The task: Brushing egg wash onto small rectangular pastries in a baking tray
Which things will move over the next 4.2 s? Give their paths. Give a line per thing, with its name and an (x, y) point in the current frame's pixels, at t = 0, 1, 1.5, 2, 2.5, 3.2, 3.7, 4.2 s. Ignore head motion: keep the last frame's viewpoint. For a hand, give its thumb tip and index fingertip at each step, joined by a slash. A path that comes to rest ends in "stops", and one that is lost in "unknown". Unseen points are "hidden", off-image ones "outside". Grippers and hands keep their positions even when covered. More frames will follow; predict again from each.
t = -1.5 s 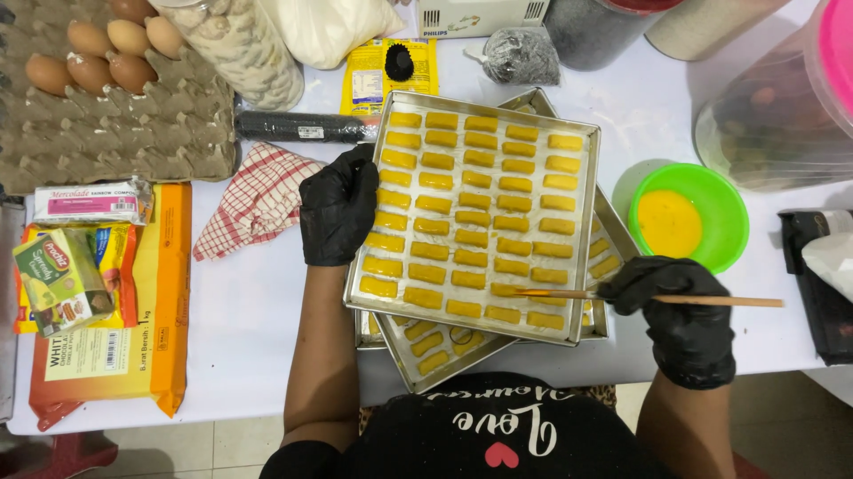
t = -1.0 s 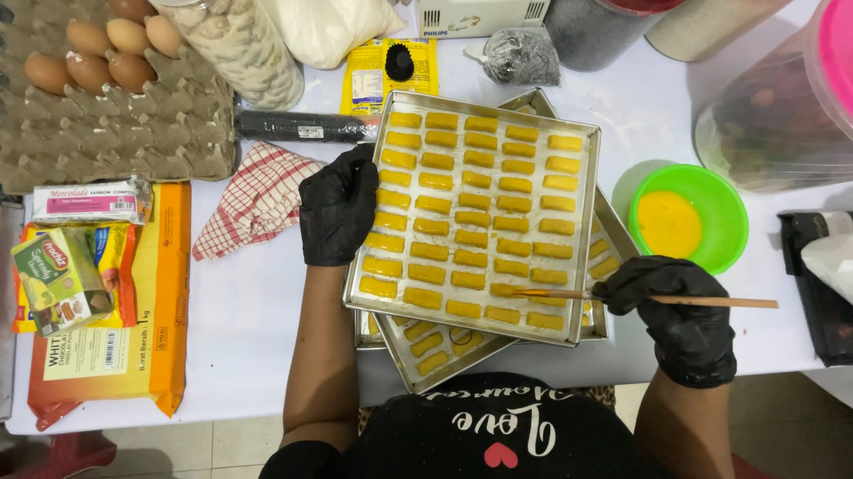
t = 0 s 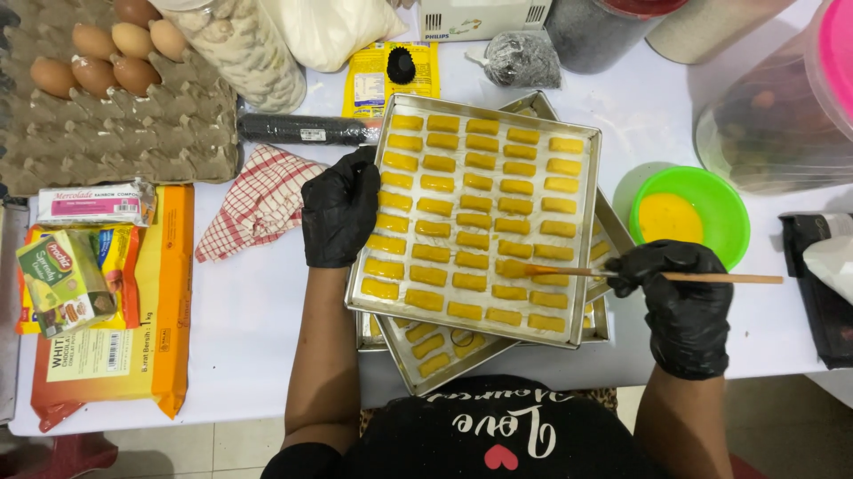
wooden-handled pastry brush: (642, 275) (742, 245) (756, 244) (744, 259) (622, 304) (666, 309) (682, 309) (699, 313)
right hand: (646, 280)/(632, 264) (731, 237)/(717, 235) (790, 240)/(762, 246) (776, 260)/(765, 259) (623, 313)/(613, 308) (665, 319)/(649, 315) (680, 321)/(671, 318) (700, 323)/(703, 341)

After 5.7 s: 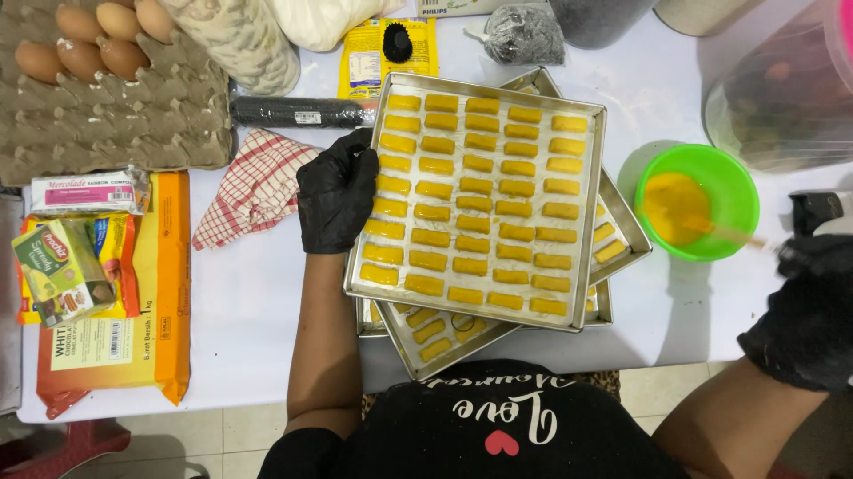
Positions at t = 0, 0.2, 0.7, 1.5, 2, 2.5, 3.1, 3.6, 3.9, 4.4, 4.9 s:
wooden-handled pastry brush: (762, 243) (772, 231) (790, 218) (730, 267) (697, 283) (707, 288) (704, 296) (705, 302) (721, 304) (718, 289) (718, 288)
right hand: (740, 261)/(741, 259) (752, 221)/(753, 214) (789, 223)/(784, 210) (798, 270)/(792, 260) (700, 290)/(684, 295) (706, 286)/(688, 283) (703, 313)/(685, 300) (716, 301)/(695, 308) (722, 320)/(708, 310) (721, 305)/(702, 295) (713, 297)/(703, 294)

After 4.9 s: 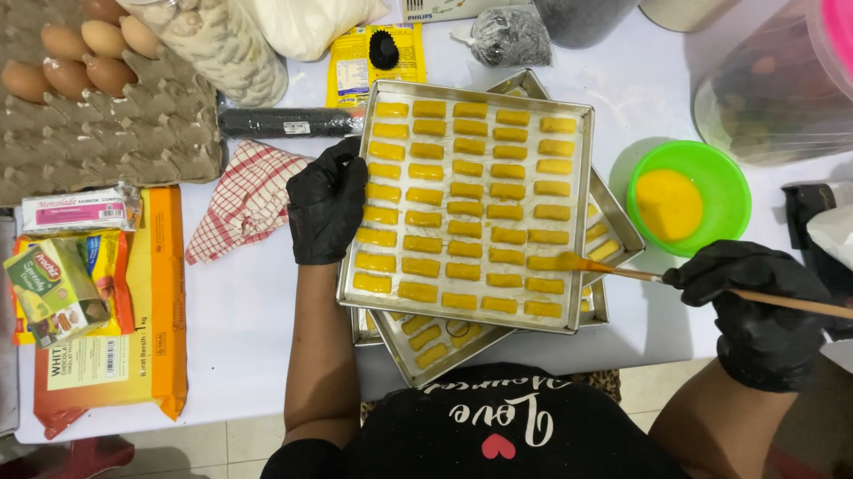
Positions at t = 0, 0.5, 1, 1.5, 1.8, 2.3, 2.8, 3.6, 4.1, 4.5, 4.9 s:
wooden-handled pastry brush: (710, 286) (713, 286) (716, 267) (754, 214) (780, 217) (764, 227) (708, 250) (709, 236) (709, 240) (716, 246) (705, 251)
right hand: (706, 296)/(695, 292) (723, 298)/(719, 298) (735, 255)/(709, 255) (752, 204)/(764, 201) (783, 217)/(794, 208) (778, 220)/(775, 232) (721, 244)/(704, 248) (726, 233)/(735, 221) (717, 231)/(708, 228) (718, 266)/(699, 235) (723, 245)/(711, 243)

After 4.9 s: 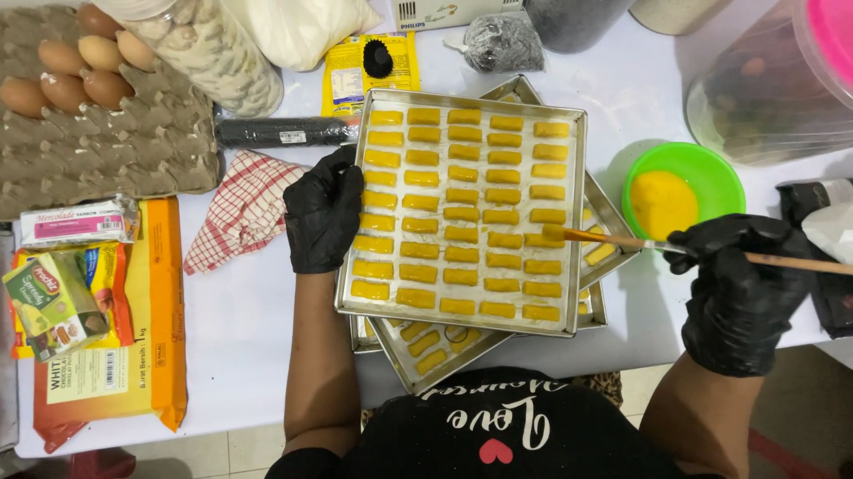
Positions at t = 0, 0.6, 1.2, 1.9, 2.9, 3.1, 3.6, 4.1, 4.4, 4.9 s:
wooden-handled pastry brush: (698, 251) (722, 250) (674, 227) (655, 235) (734, 249) (692, 255) (775, 215) (764, 225) (753, 227) (678, 192)
right hand: (715, 245)/(704, 243) (747, 241)/(733, 245) (672, 228)/(663, 220) (664, 241)/(644, 226) (753, 256)/(727, 253) (689, 242)/(700, 238) (789, 219)/(782, 216) (763, 212)/(781, 205) (772, 214)/(778, 206) (701, 182)/(695, 186)

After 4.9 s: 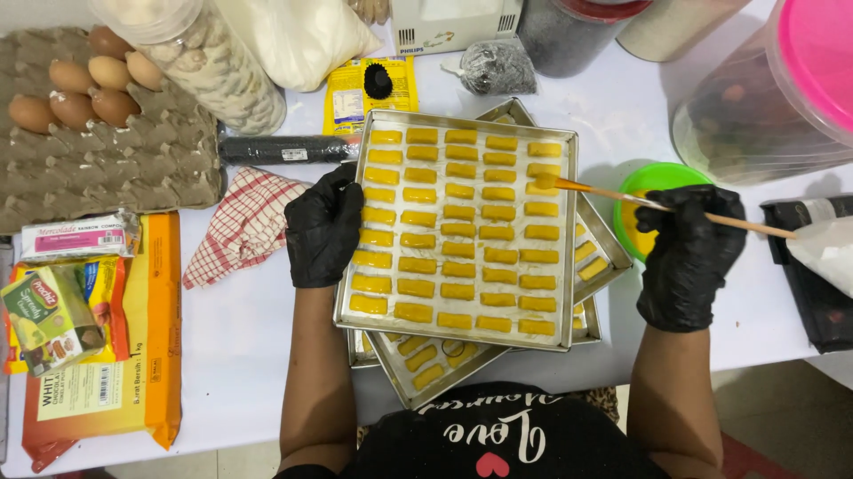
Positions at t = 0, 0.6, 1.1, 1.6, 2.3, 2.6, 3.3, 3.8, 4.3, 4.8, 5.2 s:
wooden-handled pastry brush: (666, 208) (662, 211) (670, 212) (671, 196) (686, 191) (659, 194) (654, 190) (638, 186) (606, 201) (631, 192) (749, 208)
right hand: (688, 198)/(682, 202) (666, 201)/(667, 202) (676, 201)/(684, 196) (672, 182)/(687, 179) (689, 195)/(695, 192) (660, 204)/(662, 190) (649, 197)/(656, 185) (638, 188)/(646, 179) (591, 198)/(595, 182) (605, 189)/(621, 176) (703, 209)/(708, 196)

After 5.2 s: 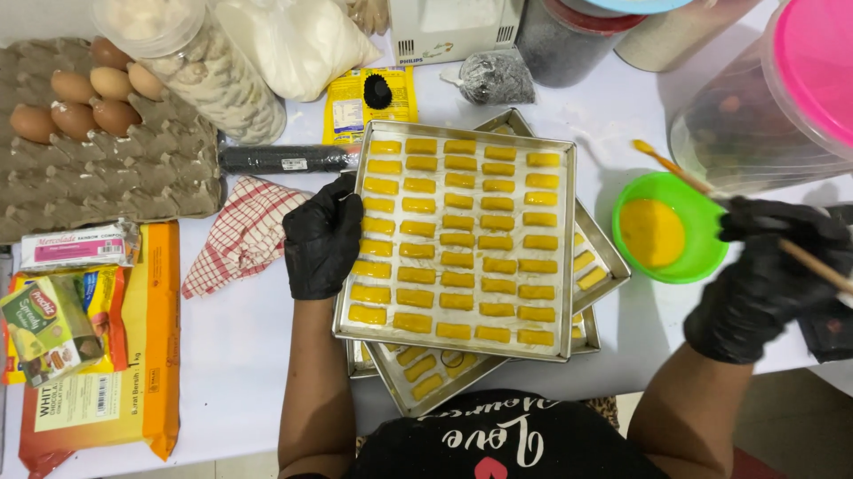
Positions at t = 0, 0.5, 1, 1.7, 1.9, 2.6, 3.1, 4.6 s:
wooden-handled pastry brush: (746, 220) (744, 243) (740, 201) (644, 177) (671, 187) (642, 182) (683, 198) (686, 246)
right hand: (701, 221)/(706, 207) (742, 235)/(747, 227) (781, 191)/(773, 205) (661, 168)/(671, 169) (674, 179)/(698, 176) (658, 180)/(679, 173) (690, 193)/(708, 187) (687, 236)/(704, 227)

